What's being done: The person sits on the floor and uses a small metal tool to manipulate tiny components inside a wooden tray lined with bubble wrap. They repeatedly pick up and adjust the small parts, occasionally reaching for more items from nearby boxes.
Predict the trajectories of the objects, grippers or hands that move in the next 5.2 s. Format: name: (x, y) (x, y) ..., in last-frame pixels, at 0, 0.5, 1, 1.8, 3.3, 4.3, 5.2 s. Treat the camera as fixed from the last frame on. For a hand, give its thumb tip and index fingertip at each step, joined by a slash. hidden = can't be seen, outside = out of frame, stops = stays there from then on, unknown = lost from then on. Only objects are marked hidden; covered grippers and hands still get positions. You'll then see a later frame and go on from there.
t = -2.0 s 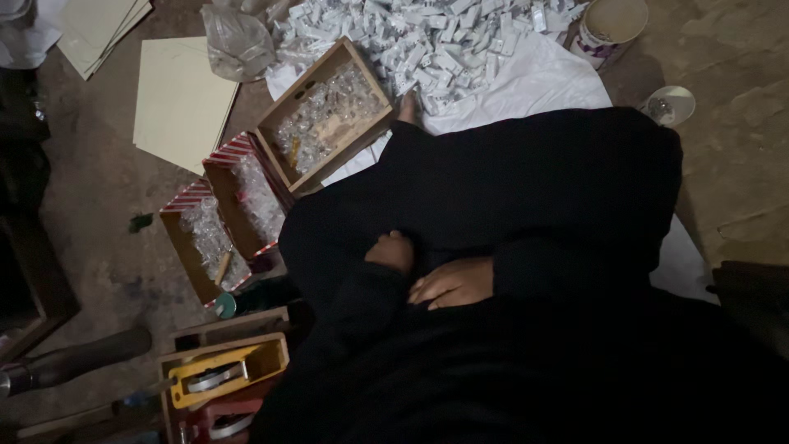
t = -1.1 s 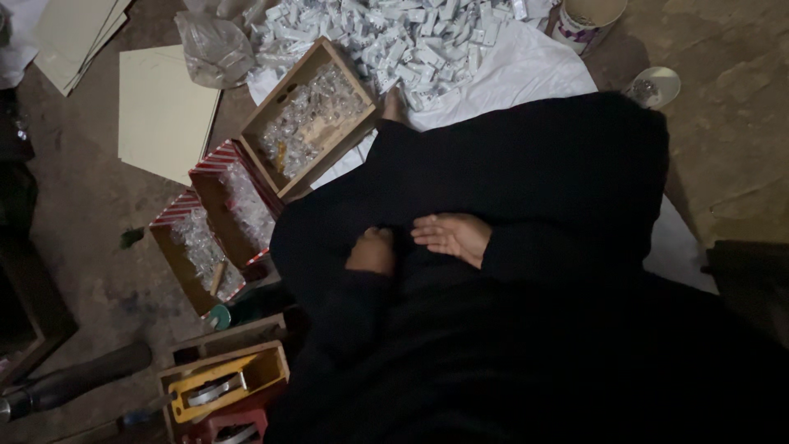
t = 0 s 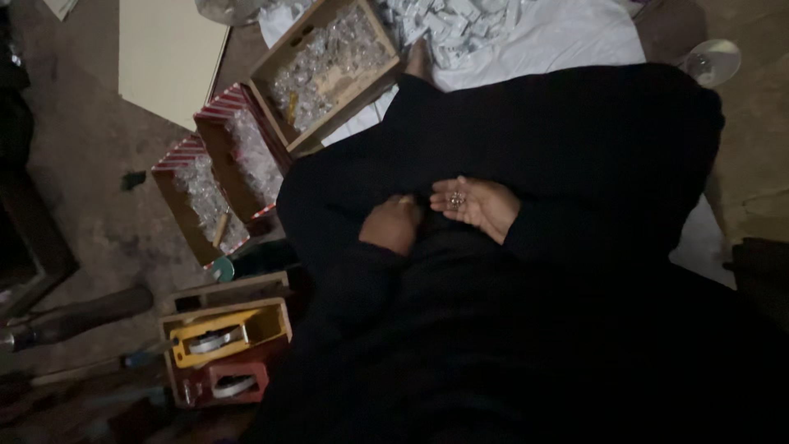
handful of tiny metal parts: (456, 199) (456, 201) (457, 200) (459, 197) (460, 197) (464, 197) (704, 70)
left hand: (413, 209)/(409, 208) (405, 208)/(398, 199) (411, 205)/(401, 202) (432, 202)/(432, 190) (408, 211)/(401, 202) (391, 212)/(385, 205) (431, 225)/(422, 222)
right hand: (460, 174)/(435, 189) (459, 177)/(435, 192) (459, 176)/(437, 192) (461, 172)/(441, 188) (462, 169)/(441, 185) (468, 168)/(444, 183) (746, 41)/(709, 38)

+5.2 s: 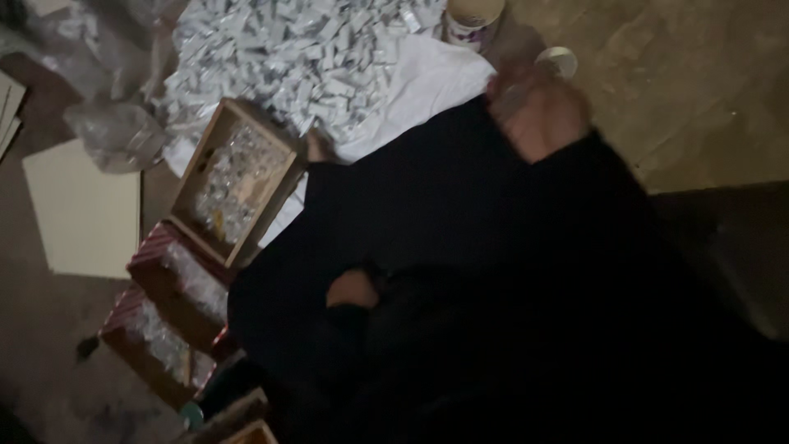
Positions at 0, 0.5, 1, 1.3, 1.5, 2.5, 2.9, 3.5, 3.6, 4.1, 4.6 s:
handful of tiny metal parts: (524, 94) (582, 63) (552, 64) hidden hidden hidden hidden hidden hidden hidden hidden
left hand: (380, 282)/(373, 282) (354, 158)/(342, 166) (378, 247)/(363, 253) (385, 287)/(368, 294) (389, 287)/(377, 299) (369, 302)/(363, 311) (374, 295)/(370, 300) (349, 301)/(348, 297) (337, 300)/(337, 293) (330, 200)/(317, 191) (384, 159)/(368, 181)
right hand: (540, 67)/(516, 71) (614, 37)/(586, 37) (578, 29)/(559, 33) (552, 52)/(547, 41) (549, 70)/(554, 49) (358, 134)/(361, 128) (302, 211)/(308, 201) (316, 237)/(319, 224) (324, 228)/(327, 216) (439, 126)/(436, 105) (452, 145)/(442, 104)

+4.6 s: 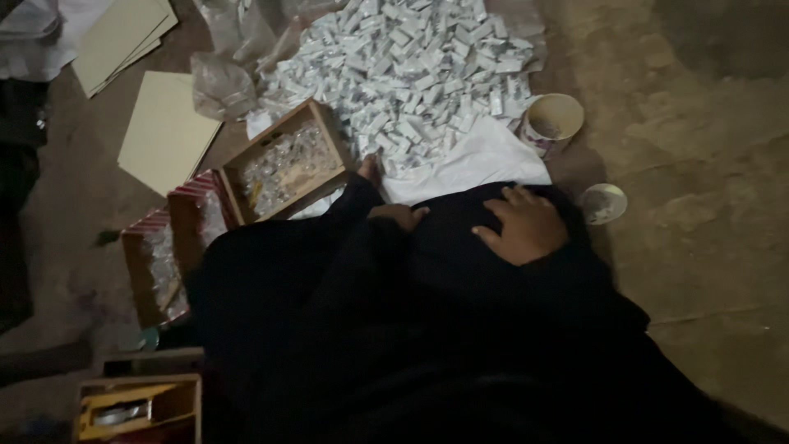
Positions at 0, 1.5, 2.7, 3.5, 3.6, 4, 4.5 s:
wooden tray of clear plastic parts: (286, 165) (321, 136) (402, 163) (389, 147) stops
small metal tool with yellow handle: (255, 195) (255, 195) hidden (360, 136) (357, 133) (383, 147) (380, 143)
left hand: (426, 208)/(404, 215) (348, 160)/(345, 164) (367, 156)/(366, 158) (353, 146)/(353, 139) (352, 140)/(352, 133) (387, 162)/(388, 156) (384, 156)/(390, 155)
right hand: (476, 229)/(489, 198) (418, 241)/(420, 227) (400, 224)/(390, 214) (410, 164)/(410, 164) (413, 165)/(414, 166) (399, 166)/(398, 162) (402, 162)/(400, 162)

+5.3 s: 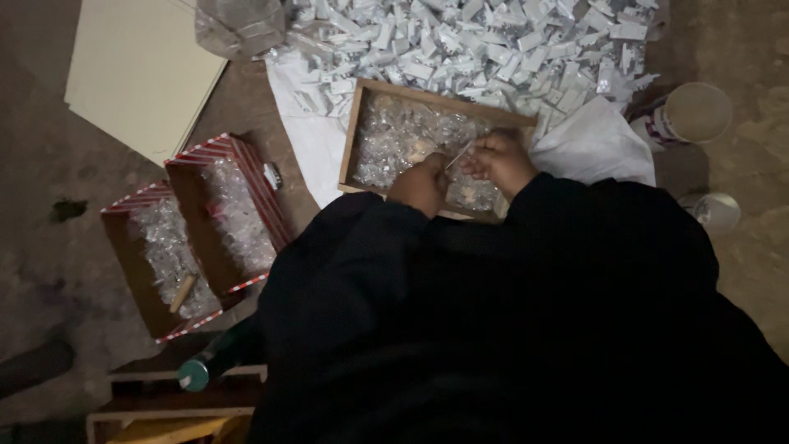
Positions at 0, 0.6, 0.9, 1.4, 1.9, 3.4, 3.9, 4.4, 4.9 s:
small metal tool with yellow handle: (454, 159) hidden hidden hidden hidden (428, 158) (414, 145) (424, 157) (431, 157)
small clear plastic part: (469, 160) hidden hidden hidden hidden (458, 164) (455, 165) stops
left hand: (442, 174)/(446, 163) (443, 186)/(446, 177) (451, 180)/(446, 173) (446, 170)/(431, 164) (404, 154)/(395, 149) (428, 172)/(426, 162) (421, 159)/(421, 163) (433, 168)/(426, 176) (438, 172)/(442, 172)
right hand: (475, 152)/(468, 153) (467, 166)/(465, 167) (459, 171)/(454, 160) (453, 167)/(459, 173) (447, 195)/(451, 193) (454, 171)/(456, 172) (466, 167)/(464, 163) (463, 178)/(466, 177) (454, 167)/(451, 168)

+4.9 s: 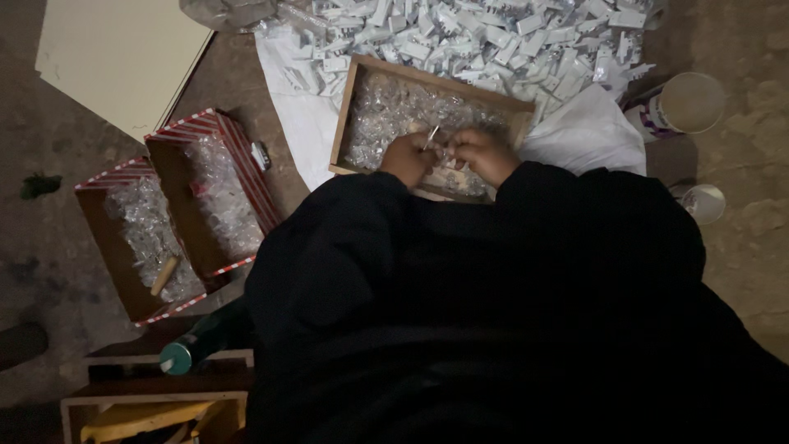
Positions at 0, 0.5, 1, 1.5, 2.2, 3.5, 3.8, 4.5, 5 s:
small metal tool with yellow handle: (430, 138) (424, 135) (435, 137) (435, 141) (438, 143) (446, 152) hidden hidden hidden
left hand: (436, 154)/(440, 155) (437, 150)/(435, 144) (440, 150)/(442, 147) (446, 154)/(443, 145) (441, 156)/(445, 153) (444, 159)/(448, 144) (441, 164)/(443, 161) (436, 157)/(430, 160) (428, 155)/(422, 157)
right hand: (452, 150)/(448, 151) (457, 148)/(452, 145) (446, 149)/(445, 149) (452, 156)/(450, 152) (447, 161)/(448, 128) (468, 138)/(464, 140) (455, 149)/(455, 149) (449, 158)/(451, 159) (447, 167)/(451, 168)

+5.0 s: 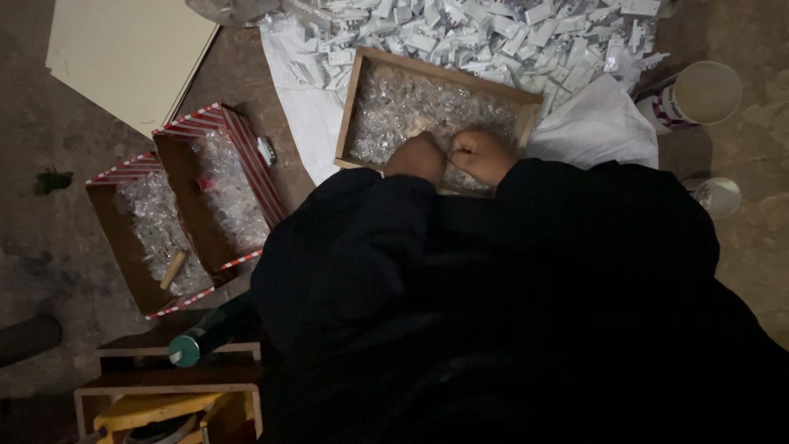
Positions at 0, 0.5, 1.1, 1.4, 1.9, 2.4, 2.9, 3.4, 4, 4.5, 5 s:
small metal tool with yellow handle: hidden (443, 134) (440, 134) (436, 132) (436, 131) (442, 132) (437, 130) (444, 132) (458, 137) (422, 117) (429, 130)
left hand: (434, 148)/(428, 149) (444, 148)/(443, 145) (443, 153)/(446, 149) (445, 151)/(448, 142) (444, 146)/(448, 142) (440, 151)/(438, 138) (437, 146)/(433, 131) (450, 147)/(447, 135) (453, 151)/(461, 134) (427, 130)/(431, 128) (433, 143)/(439, 130)
right hand: (454, 160)/(457, 161) (453, 161)/(458, 159) (455, 149)/(455, 141) (457, 159)/(455, 130) (461, 147)/(458, 148) (453, 154)/(460, 159) (457, 151)/(458, 152) (458, 147)/(453, 144) (462, 150)/(452, 114) (460, 158)/(454, 143) (458, 144)/(459, 149)

